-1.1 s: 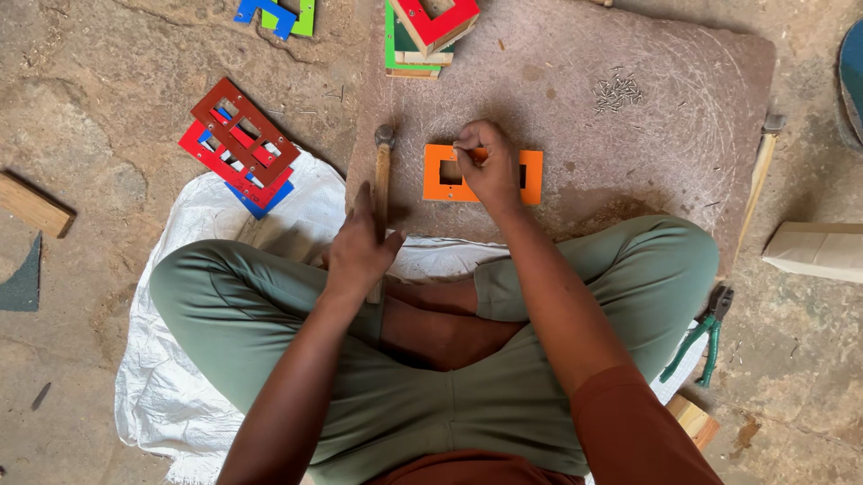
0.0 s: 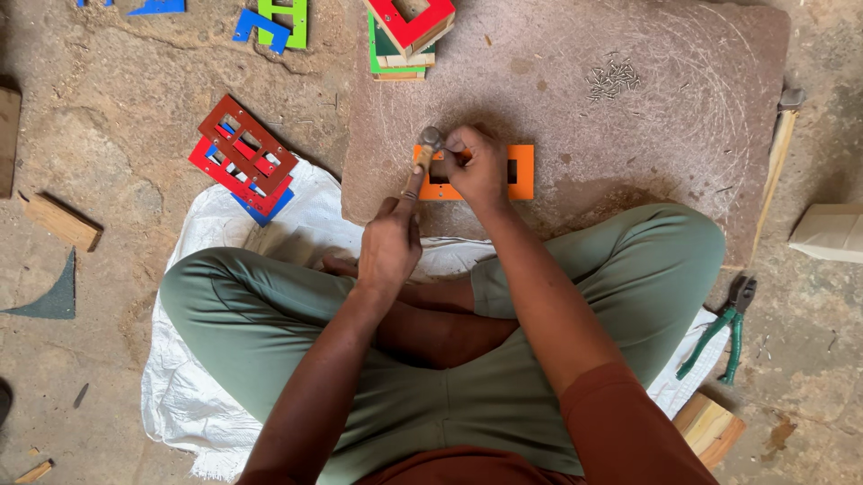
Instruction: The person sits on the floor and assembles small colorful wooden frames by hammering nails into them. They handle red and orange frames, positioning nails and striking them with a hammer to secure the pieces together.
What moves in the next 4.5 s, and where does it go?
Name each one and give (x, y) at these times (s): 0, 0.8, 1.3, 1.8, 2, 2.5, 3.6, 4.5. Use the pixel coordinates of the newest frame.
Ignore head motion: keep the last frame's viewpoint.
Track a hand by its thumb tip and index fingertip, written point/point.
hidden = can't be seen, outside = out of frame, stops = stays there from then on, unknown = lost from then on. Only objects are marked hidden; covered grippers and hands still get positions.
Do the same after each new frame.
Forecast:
wooden-handled hammer: (415, 183) (410, 175) (411, 180) (406, 171) (409, 177) (405, 180) (330, 246) (393, 212)
left hand: (410, 218)/(414, 167) (407, 214)/(410, 165) (404, 218)/(411, 166) (401, 212)/(405, 160) (406, 214)/(410, 162) (403, 216)/(405, 163) (343, 282)/(320, 232) (394, 255)/(373, 209)
right hand: (447, 149)/(451, 145) (444, 151)/(450, 146) (443, 149)/(448, 147) (442, 148)/(447, 144) (443, 148)/(447, 144) (441, 151)/(446, 147) (450, 217)/(459, 141) (454, 206)/(458, 146)

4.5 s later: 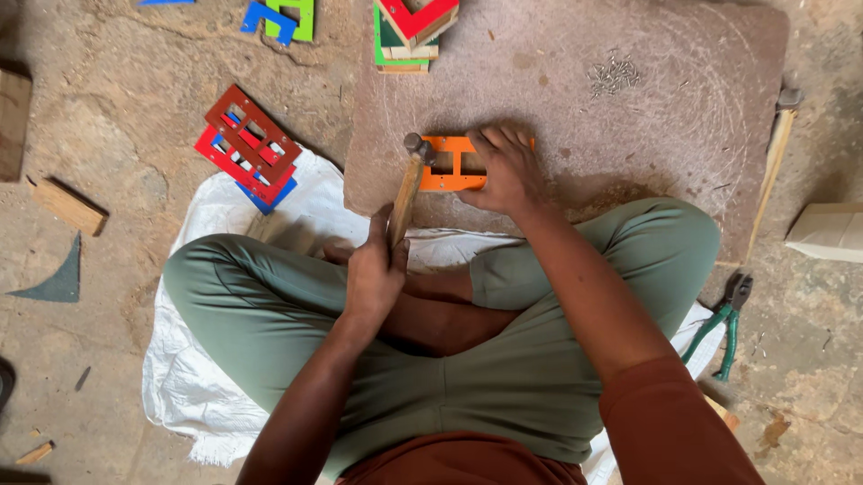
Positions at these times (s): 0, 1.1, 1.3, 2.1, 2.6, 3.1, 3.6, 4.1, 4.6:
wooden-handled hammer: (406, 195) (426, 128) (445, 155) (420, 99) (417, 101) (433, 125) (425, 149) (433, 142) (394, 143)
orange wooden frame: (476, 163) (483, 147) (479, 151) (479, 145) (478, 140) (478, 138) (482, 142) (471, 143) (478, 146)
left hand: (406, 239)/(386, 192) (414, 200)/(412, 151) (430, 200)/(443, 144) (406, 182)/(407, 131) (402, 184)/(406, 132) (416, 190)/(430, 133) (407, 202)/(421, 141) (415, 199)/(429, 145) (386, 215)/(381, 168)
right hand: (466, 193)/(471, 133) (460, 177)/(483, 118) (461, 179)/(483, 120) (461, 172)/(483, 115) (463, 168)/(484, 110) (462, 168)/(483, 112) (461, 170)/(481, 110) (454, 172)/(475, 115) (459, 176)/(483, 114)

